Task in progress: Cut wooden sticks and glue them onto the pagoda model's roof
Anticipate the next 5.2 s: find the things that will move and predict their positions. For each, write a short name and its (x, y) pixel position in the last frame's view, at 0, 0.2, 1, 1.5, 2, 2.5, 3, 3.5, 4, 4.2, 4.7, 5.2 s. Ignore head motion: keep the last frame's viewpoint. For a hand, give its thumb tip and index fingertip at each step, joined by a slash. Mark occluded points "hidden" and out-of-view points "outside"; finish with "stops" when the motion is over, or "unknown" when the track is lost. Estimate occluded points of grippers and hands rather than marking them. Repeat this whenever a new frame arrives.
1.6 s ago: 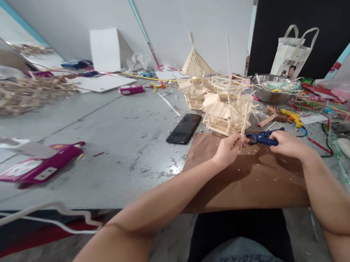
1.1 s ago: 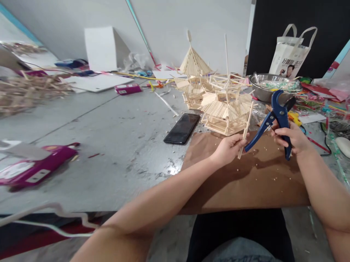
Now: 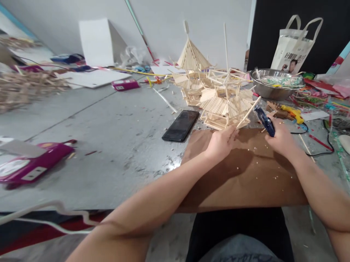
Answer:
blue pipe cutter: (265, 122) (258, 127) (253, 131) stops
wooden sticks: (246, 116) (250, 119) (255, 124) (253, 125) (251, 125) (250, 125) (252, 125) (254, 127) stops
left hand: (236, 132)/(236, 138) (236, 134)/(236, 139) (234, 137)/(238, 136) (234, 139)/(238, 140) (239, 137)/(238, 142) (239, 135)/(237, 139) (240, 134)/(232, 141) (243, 136)/(234, 143) stops
right hand: (268, 135)/(266, 117) (263, 140)/(260, 121) (262, 143)/(256, 126) (261, 144)/(256, 133) (261, 143)/(259, 136) (256, 143)/(257, 135) (256, 142)/(255, 131) (257, 143)/(255, 130) (257, 143)/(256, 136) (256, 142)/(254, 130) (256, 143)/(253, 129) (256, 143)/(254, 133)

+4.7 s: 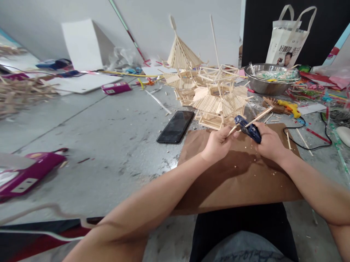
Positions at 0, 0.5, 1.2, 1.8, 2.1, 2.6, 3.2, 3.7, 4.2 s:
right hand: (253, 140)/(249, 126) (253, 140)/(250, 130) (251, 140)/(250, 126) (252, 141)/(250, 131) (252, 141)/(251, 133) (250, 140)/(249, 126) (250, 141)/(249, 128) (252, 141)/(251, 132) (259, 140)/(247, 125)

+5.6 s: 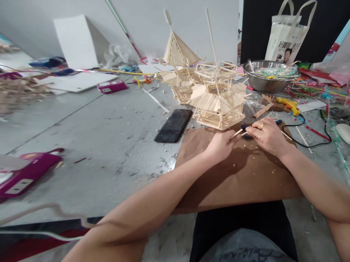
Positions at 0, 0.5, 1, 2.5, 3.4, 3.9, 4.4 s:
wooden sticks: (238, 134) (238, 133) (235, 131) (235, 128) (248, 161) (241, 143) (235, 140)
left hand: (239, 137)/(232, 145) (240, 136)/(234, 144) (240, 135)/(239, 139) (239, 133)/(241, 135) (248, 157)/(240, 156) (236, 141)/(233, 144) (231, 141)/(231, 142)
right hand: (250, 133)/(247, 132) (250, 132)/(250, 134) (265, 118)/(262, 119) (256, 124)/(253, 125) (279, 78)/(284, 79) (282, 74)/(285, 74) (322, 44)/(323, 42)

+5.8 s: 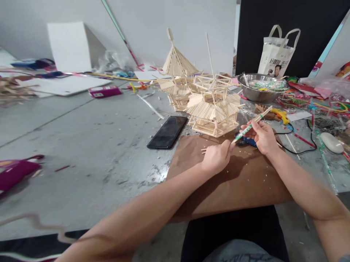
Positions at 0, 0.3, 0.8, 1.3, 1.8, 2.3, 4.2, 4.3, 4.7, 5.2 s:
pair of wooden chopsticks: (253, 124) (253, 127) (264, 126) (293, 122) (298, 120) (275, 125) hidden hidden hidden hidden
green-printed chopstick wrapper: (247, 129) (247, 130) (256, 132) (250, 142) (252, 135) (252, 115) hidden hidden hidden hidden
left hand: (232, 145)/(227, 150) (233, 143)/(226, 147) (237, 146)/(232, 150) (239, 158)/(234, 163) (229, 141)/(225, 152) (230, 141)/(227, 152) (236, 156)/(238, 160) (237, 156)/(237, 160) (237, 155)/(237, 160) (236, 155)/(241, 144)
right hand: (254, 122)/(250, 125) (269, 112)/(260, 118) (284, 107)/(278, 112) (320, 107)/(310, 114) (349, 80)/(326, 84) (243, 135)/(235, 119) unknown

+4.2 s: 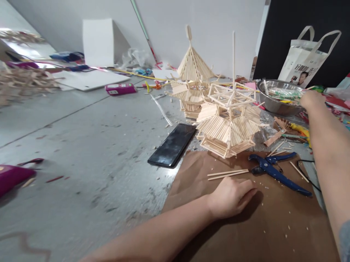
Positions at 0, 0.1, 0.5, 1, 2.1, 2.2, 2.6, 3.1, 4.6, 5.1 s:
pair of wooden chopsticks: hidden hidden hidden hidden (266, 185) (263, 178) (254, 177) (258, 191) stops
pair of wooden chopsticks: hidden hidden (301, 93) hidden (251, 139) (255, 141) (266, 154) (267, 154) (299, 142) (292, 142)
green-printed chopstick wrapper: hidden hidden (300, 93) hidden (255, 157) (258, 161) (270, 174) (271, 177) (252, 168) (219, 163)
left hand: (254, 192)/(254, 194) (255, 192)/(254, 196) (255, 192)/(254, 195) (257, 199)/(267, 187) (236, 159)/(236, 160) (238, 161)/(238, 161) (244, 170)/(245, 168) (249, 171)/(246, 175) (234, 165)/(228, 168) (210, 158)/(204, 160)

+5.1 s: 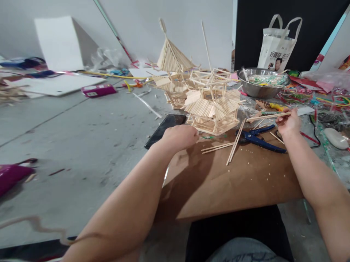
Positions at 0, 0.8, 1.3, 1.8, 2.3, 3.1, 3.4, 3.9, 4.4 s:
blue pipe cutter: (258, 140) (258, 140) (258, 140) (250, 132) (259, 125) (270, 132) stops
wooden sticks: (218, 148) (218, 148) (218, 148) (218, 148) (218, 148) (218, 148) (226, 145) (226, 142) (228, 142)
pair of wooden chopsticks: (236, 143) (236, 143) (236, 143) (236, 143) (246, 132) (252, 125) stops
pair of wooden chopsticks: (269, 116) (253, 130) (235, 142) (225, 146) (224, 145) (229, 140) (229, 140) (230, 139) (234, 135)
green-printed chopstick wrapper: (206, 136) (187, 146) stops
left hand: (199, 137)/(194, 141) (220, 133)/(222, 130) (234, 147)/(230, 155) (226, 149)/(222, 154) (225, 147)/(221, 153) (222, 146)/(221, 146) (221, 146)/(219, 148) (220, 147)/(219, 149) (234, 143)/(231, 146)
right hand: (297, 107)/(286, 111) (275, 104)/(266, 115) (251, 124)/(245, 125) (254, 136)/(251, 132) (256, 128)/(253, 123) (234, 145)/(233, 146) (235, 145)/(234, 146) (233, 145)/(234, 144) (236, 136)/(235, 138)

